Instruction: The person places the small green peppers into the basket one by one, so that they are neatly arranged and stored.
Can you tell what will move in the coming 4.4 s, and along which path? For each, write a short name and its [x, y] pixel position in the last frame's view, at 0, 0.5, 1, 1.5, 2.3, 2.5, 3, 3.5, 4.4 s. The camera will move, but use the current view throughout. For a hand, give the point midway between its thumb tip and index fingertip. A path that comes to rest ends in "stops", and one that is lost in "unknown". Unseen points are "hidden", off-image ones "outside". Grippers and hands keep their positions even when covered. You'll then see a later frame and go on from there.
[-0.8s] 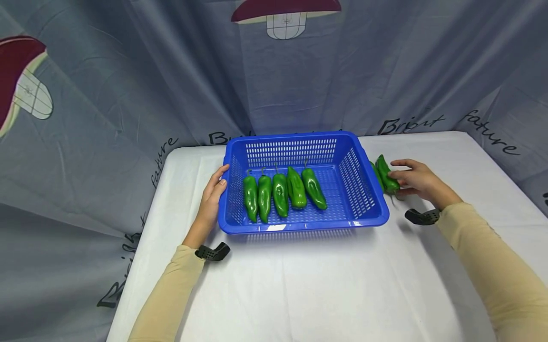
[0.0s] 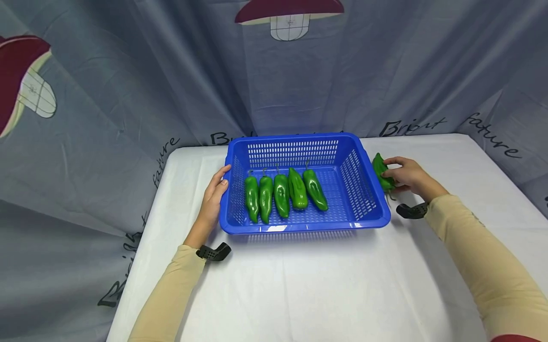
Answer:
green pepper: [383, 173] [385, 173] [393, 166] [388, 158] [348, 160] [337, 166] [327, 172] [326, 176] [326, 182]
right hand: [392, 168] [396, 168] [400, 161] [395, 152] [353, 156] [343, 161] [332, 168] [331, 171] [332, 178]

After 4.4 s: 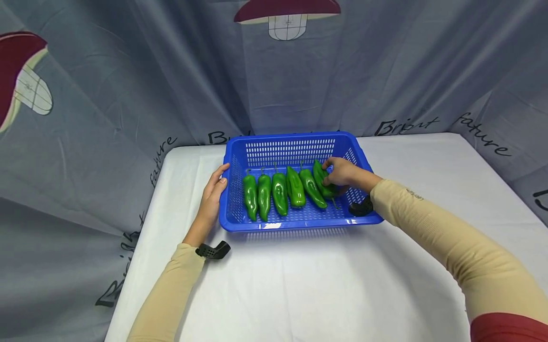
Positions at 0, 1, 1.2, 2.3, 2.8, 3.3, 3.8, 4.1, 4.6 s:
right hand: [329, 176] [332, 168] [337, 157] [395, 140] [395, 151] [388, 161] [385, 165] [384, 166] [381, 166]

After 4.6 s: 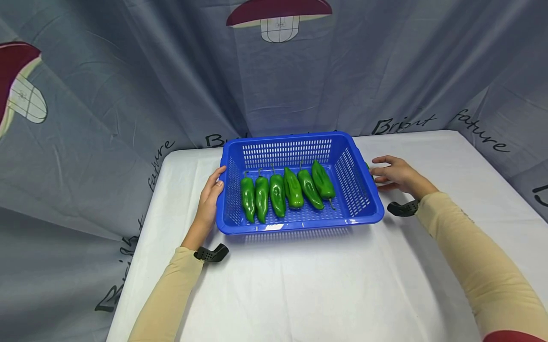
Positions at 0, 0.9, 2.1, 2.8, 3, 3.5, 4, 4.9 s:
thick green pepper: [370, 172] hidden [375, 166] [373, 152] [364, 154] [343, 160] [331, 174] [334, 179]
right hand: [378, 165] [371, 166] [382, 156] [379, 139] [370, 141] [346, 149] [333, 163] [335, 166]

